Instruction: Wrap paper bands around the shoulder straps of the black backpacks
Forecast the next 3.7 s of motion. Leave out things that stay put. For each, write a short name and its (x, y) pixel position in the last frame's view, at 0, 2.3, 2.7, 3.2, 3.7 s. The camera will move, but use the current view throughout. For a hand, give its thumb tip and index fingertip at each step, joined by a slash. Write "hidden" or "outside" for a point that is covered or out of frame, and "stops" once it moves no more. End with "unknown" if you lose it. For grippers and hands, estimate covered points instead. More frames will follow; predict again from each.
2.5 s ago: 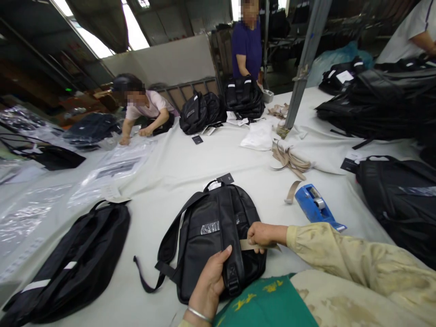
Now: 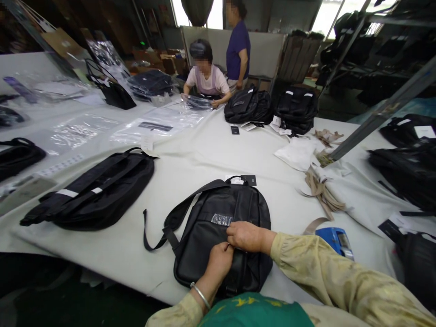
black backpack: (221, 236) (229, 223) (226, 238) stops
left hand: (233, 244)/(234, 253) (241, 239)/(238, 240) (249, 245)/(245, 250) (244, 244)/(244, 249) (247, 243)/(245, 243)
right hand: (231, 244)/(235, 245) (320, 289)/(319, 292) (252, 242)/(252, 248) (247, 244)/(257, 248) (253, 230)/(254, 243)

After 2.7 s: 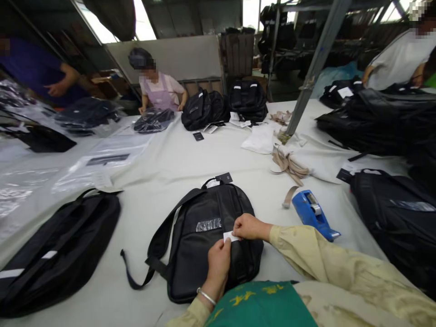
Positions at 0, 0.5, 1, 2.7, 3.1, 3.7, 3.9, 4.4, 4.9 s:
black backpack: (211, 241) (212, 240) (210, 241) (232, 230) (232, 231) (223, 223) (222, 229) (225, 231) (226, 229)
white and brown paper band: (231, 236) (232, 236) (232, 232) (238, 225) stops
left hand: (234, 238)/(234, 244) (230, 239)/(233, 243) (232, 237)/(232, 238) (158, 256)/(154, 255) (164, 244)/(164, 241) (147, 216)/(157, 218) (165, 216)/(165, 217) (186, 203)/(184, 201) (197, 197)/(192, 197)
right hand: (237, 234)/(238, 239) (233, 238)/(244, 238) (235, 223)/(240, 234) unknown

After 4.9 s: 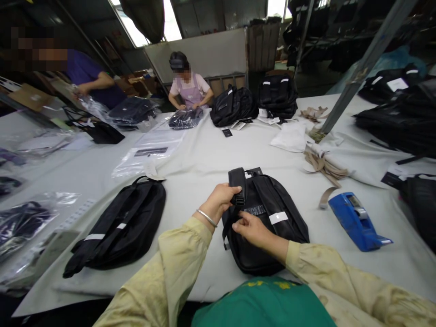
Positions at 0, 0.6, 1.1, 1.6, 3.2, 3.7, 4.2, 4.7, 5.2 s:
black backpack: (264, 221) (262, 225) (260, 225) (259, 226) (254, 223) (255, 215) (256, 221) stops
white and brown paper band: (326, 196) (326, 196) (326, 196) (326, 196) (326, 196) (305, 195) (284, 194) (236, 242) (237, 240)
left hand: (244, 188)/(238, 188) (239, 192)/(235, 195) (236, 190)/(232, 192) (236, 190)/(231, 191) (235, 231)/(236, 237) unknown
right hand: (233, 226)/(233, 218) (237, 210)/(240, 217) (232, 210)/(234, 214) (230, 213)/(232, 210) (237, 225)/(234, 221) unknown

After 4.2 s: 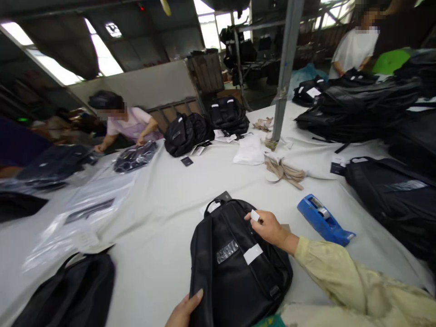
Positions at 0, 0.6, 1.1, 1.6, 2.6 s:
white and brown paper band: (258, 217) (218, 305) (218, 302) (230, 313) (207, 298)
left hand: (206, 292)/(210, 290) (201, 297)/(204, 296) (196, 299)/(197, 299) unknown
right hand: (251, 223)/(249, 224) (219, 301)/(216, 287) (212, 303)/(210, 293) (214, 311)/(213, 313) (202, 292)/(206, 293)

